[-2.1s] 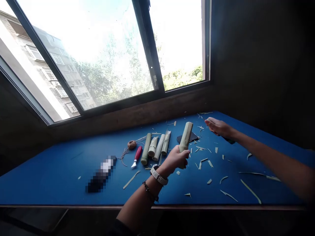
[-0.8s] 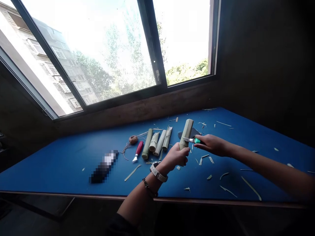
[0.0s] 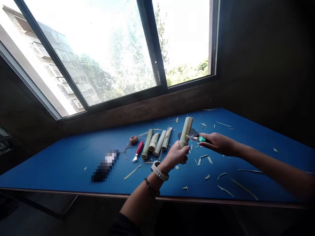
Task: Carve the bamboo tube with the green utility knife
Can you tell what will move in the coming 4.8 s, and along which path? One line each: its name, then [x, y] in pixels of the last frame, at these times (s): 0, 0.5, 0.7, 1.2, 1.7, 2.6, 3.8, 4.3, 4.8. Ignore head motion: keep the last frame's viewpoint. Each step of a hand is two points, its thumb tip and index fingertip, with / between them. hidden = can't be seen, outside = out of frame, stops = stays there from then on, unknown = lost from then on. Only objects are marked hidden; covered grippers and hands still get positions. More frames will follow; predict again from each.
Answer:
bamboo tube: [186, 134] [189, 135] [185, 137] [184, 137] [198, 156] [180, 142] [186, 143] [183, 139] [206, 157]
green utility knife: [200, 139] [218, 120] [209, 133] [196, 139] [213, 111] [190, 143] hidden [195, 143] [216, 114]
left hand: [190, 145]/[186, 146] [197, 153]/[192, 152] [191, 148]/[188, 149] [190, 150]/[187, 150] [196, 164]/[189, 164] [187, 157]/[183, 157] [197, 160]/[191, 159] [190, 154]/[186, 154] [204, 171]/[196, 168]
right hand: [198, 144]/[201, 145] [216, 120]/[221, 127] [206, 136]/[209, 140] [193, 144]/[197, 141] [203, 112]/[208, 117] [188, 145]/[192, 143] unknown

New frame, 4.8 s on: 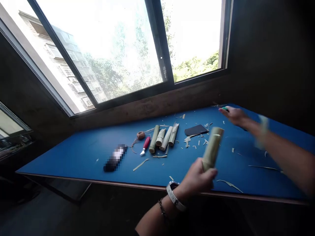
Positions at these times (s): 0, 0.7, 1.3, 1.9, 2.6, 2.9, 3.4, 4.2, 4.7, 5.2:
bamboo tube: [212, 151] [190, 134] [183, 137] [188, 136] [207, 152] [182, 139] [185, 136] [190, 137] [188, 136] [188, 135]
green utility knife: [224, 109] [200, 136] [192, 136] [203, 137] [201, 138] [200, 139] [198, 140] [202, 142] [225, 110] [199, 136]
left hand: [210, 164]/[201, 161] [196, 147]/[192, 148] [193, 153]/[189, 153] [197, 151]/[191, 152] [204, 166]/[196, 164] [191, 155]/[186, 156] [194, 153]/[190, 153] [197, 152]/[192, 152] [197, 151]/[191, 152] [194, 148]/[190, 149]
right hand: [212, 112]/[216, 116] [197, 141]/[201, 138] [192, 135]/[195, 133] [202, 143]/[204, 141] unknown

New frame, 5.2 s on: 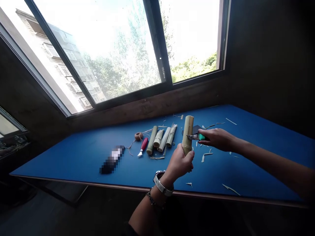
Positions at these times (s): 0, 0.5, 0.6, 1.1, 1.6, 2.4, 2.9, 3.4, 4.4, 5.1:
bamboo tube: [188, 136] [185, 137] [187, 136] [186, 137] [189, 148] [195, 147] [187, 138] [223, 162] [189, 143] [188, 139]
green utility knife: [199, 137] [220, 111] [213, 128] [198, 136] [222, 109] [202, 119] [201, 143] [221, 111] [201, 129] [201, 145]
left hand: [194, 150]/[189, 151] [195, 153]/[190, 154] [193, 151]/[189, 152] [192, 152]/[188, 152] [199, 167]/[195, 166] [202, 170]/[197, 167] [193, 153]/[188, 152] [213, 176]/[205, 171] [202, 162]/[196, 163] [196, 154]/[191, 155]
right hand: [196, 142]/[198, 139] [218, 115]/[220, 120] [209, 132]/[210, 133] [194, 141]/[195, 137] [215, 113]/[216, 118] [202, 120]/[205, 122] [200, 148]/[200, 144] [214, 115]/[218, 119] [200, 128]/[204, 128] [197, 152]/[198, 146]

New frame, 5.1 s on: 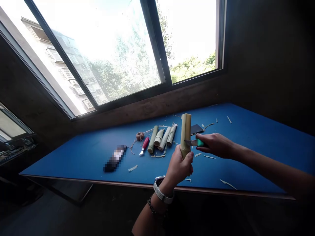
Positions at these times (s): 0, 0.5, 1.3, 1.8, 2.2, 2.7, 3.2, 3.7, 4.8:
bamboo tube: [186, 136] [192, 140] [184, 130] [188, 137] [187, 137] [177, 134] [174, 135] [175, 129] [191, 134]
green utility knife: [198, 142] [205, 136] [214, 127] [212, 129] [211, 129] [209, 133] [207, 136] [208, 132] [219, 107]
left hand: [193, 151]/[188, 151] [200, 154]/[195, 156] [189, 128]/[191, 125] [191, 127]/[191, 119] [194, 142]/[194, 135] [179, 134]/[179, 127] [172, 133]/[172, 126] [179, 133]/[177, 135] [194, 145]/[189, 144]

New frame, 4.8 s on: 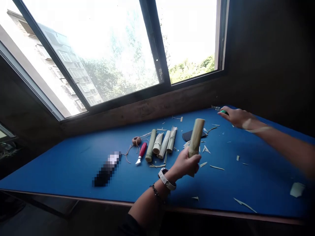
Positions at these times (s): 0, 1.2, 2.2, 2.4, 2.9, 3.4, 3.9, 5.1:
bamboo tube: [195, 142] [189, 142] [190, 142] [188, 139] [189, 140] [188, 140] [186, 140] [191, 144]
green utility knife: [223, 111] [203, 137] [200, 148] [198, 143] [200, 123] [227, 107] [199, 146] [203, 142]
left hand: [199, 157]/[193, 154] [194, 154]/[189, 152] [194, 154]/[190, 152] [191, 153]/[188, 152] [192, 150]/[188, 150] unknown
right hand: [213, 115]/[216, 115] [203, 140]/[202, 137] [197, 151]/[197, 148] [196, 147]/[196, 144] [194, 126]/[195, 123] [214, 107]/[218, 110] [198, 152]/[196, 147] [204, 139]/[201, 135]

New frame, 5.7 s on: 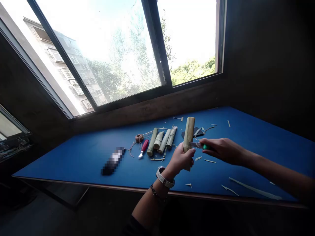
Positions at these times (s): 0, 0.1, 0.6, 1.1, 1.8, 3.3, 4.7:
bamboo tube: [188, 140] [189, 141] [193, 146] [196, 144] [189, 143] [193, 149] [199, 162]
green utility knife: [203, 146] [202, 149] [223, 119] [209, 151] [207, 147] [207, 144] [236, 104]
left hand: [196, 149]/[191, 148] [195, 151]/[192, 149] [203, 159]/[195, 157] [203, 158]/[199, 153] [199, 151]/[193, 151] [199, 158]/[194, 157] [213, 177]/[204, 175]
right hand: [203, 151]/[200, 147] [200, 155]/[197, 151] [219, 121]/[216, 123] [208, 155]/[204, 150] [207, 154]/[203, 148] [203, 149]/[199, 143] [231, 106]/[230, 107]

